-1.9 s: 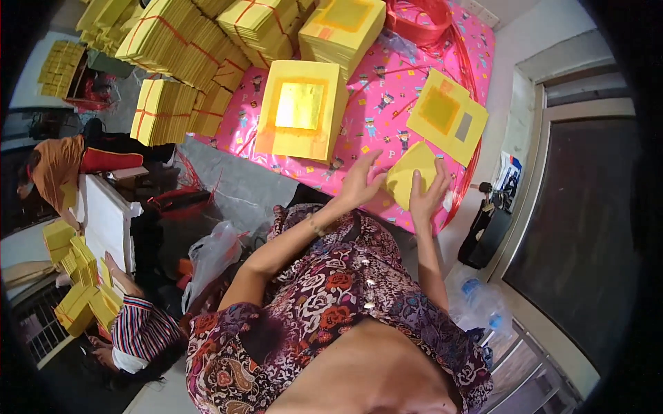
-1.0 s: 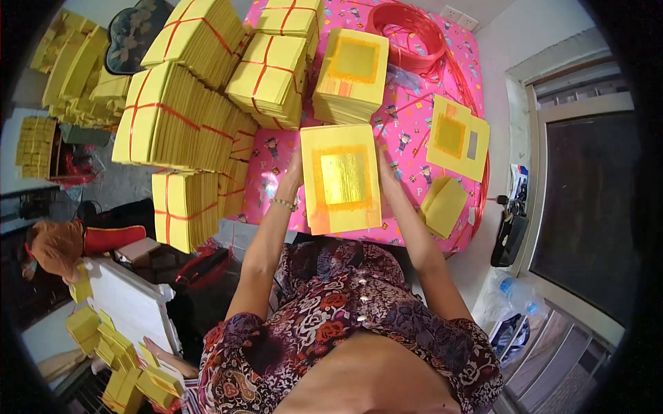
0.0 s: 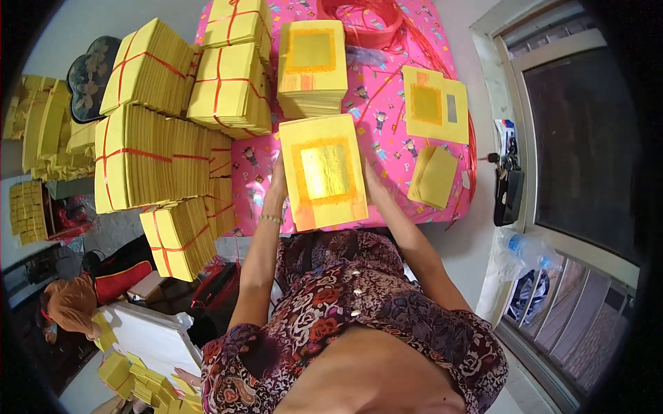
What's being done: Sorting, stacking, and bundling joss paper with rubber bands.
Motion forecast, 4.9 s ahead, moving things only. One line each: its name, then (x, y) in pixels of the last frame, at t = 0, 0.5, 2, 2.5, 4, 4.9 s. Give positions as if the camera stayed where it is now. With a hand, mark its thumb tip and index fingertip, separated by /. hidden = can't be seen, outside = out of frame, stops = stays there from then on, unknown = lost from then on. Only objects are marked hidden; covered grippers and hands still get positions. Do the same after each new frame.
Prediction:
stack of gold-foil joss paper: (323, 172) (315, 167) (309, 160) stops
left hand: (287, 148)/(304, 147) (299, 171)/(313, 170) (268, 201)/(295, 180) (267, 236)/(267, 226) (167, 232)/(164, 226) (160, 210)/(162, 203)
right hand: (378, 176)/(361, 175) (356, 161)/(335, 159) (290, 117)/(300, 115) (317, 131)/(311, 123) (203, 205)/(200, 204) (182, 216)/(174, 207)

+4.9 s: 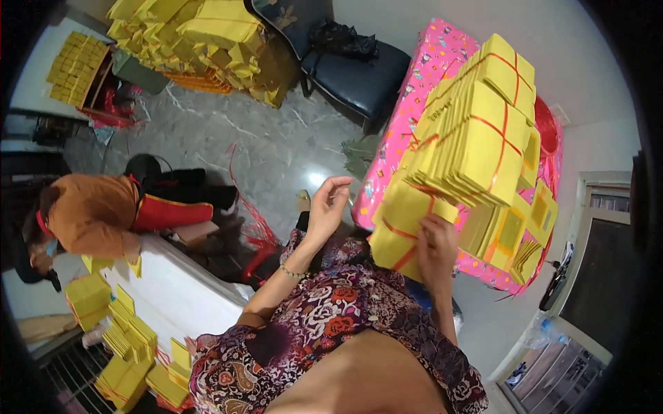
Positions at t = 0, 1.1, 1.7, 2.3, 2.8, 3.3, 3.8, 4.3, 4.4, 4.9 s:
tied bundle of silver-foil joss paper: (228, 23) (228, 23) (228, 23) (228, 23) (230, 26) (223, 20) (220, 20) (216, 2) (213, 3) (203, 13)
left hand: (347, 191)/(349, 182) (206, 87)/(208, 84) (191, 66)/(192, 62) (257, 40)/(258, 35) (257, 44)/(258, 41) (238, 30)/(232, 36) (217, 9)/(208, 16) outside outside/(189, 0) (182, 5)/(193, 3)
right hand: (423, 234)/(426, 222) (250, 50)/(246, 47) (241, 47)/(245, 42) (246, 48)/(253, 42) (248, 53)/(256, 48) (252, 54)/(263, 52) (253, 31)/(236, 40) (231, 5)/(225, 13) (227, 4)/(231, 8) (218, 15)/(226, 12)

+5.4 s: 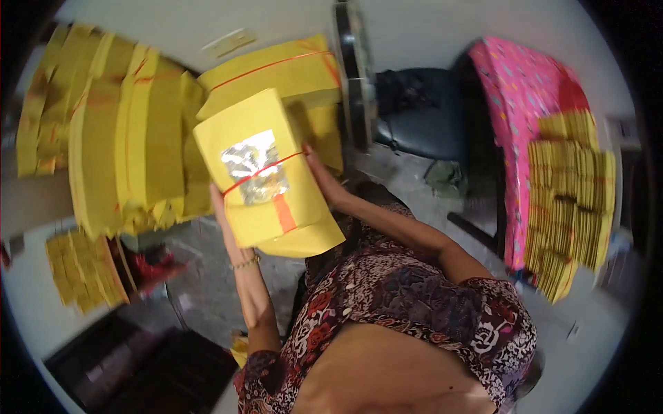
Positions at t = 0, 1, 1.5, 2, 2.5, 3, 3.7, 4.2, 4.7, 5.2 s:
tied bundle of silver-foil joss paper: (264, 174) (331, 166) (384, 146) (363, 139) (348, 145) (330, 150) (382, 149) (434, 189) (513, 196) (572, 123)
left hand: (218, 183)/(236, 169) (276, 208)/(283, 203) (322, 171)/(328, 172) (298, 170)/(305, 184) (293, 194)/(302, 206) (280, 202)/(290, 196) (414, 273)/(407, 209) (497, 328)/(458, 282) (553, 363)/(574, 295) unknown
right hand: (303, 155)/(295, 150) (394, 145)/(362, 137) (435, 185)/(425, 170) (433, 163)/(423, 148) (427, 157)/(414, 144) (432, 143)/(417, 132) (481, 152)/(466, 143) (511, 196)/(501, 188) (577, 222)/(570, 198) (619, 166)/(611, 148)

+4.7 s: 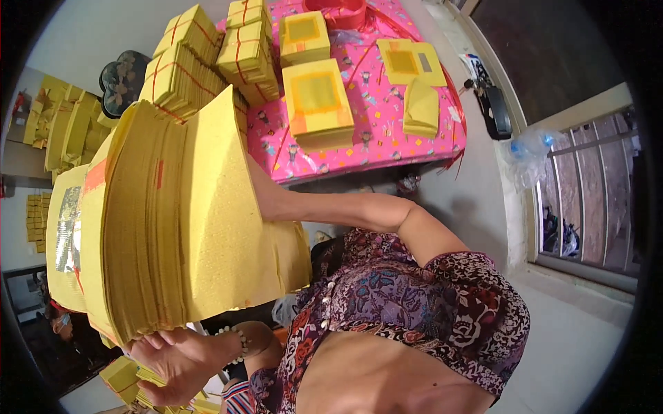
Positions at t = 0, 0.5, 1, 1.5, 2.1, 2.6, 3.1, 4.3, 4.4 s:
tied bundle of silver-foil joss paper: (171, 217) (183, 14) hidden outside outside outside outside outside outside
right hand: (206, 170)/(191, 154) outside unknown

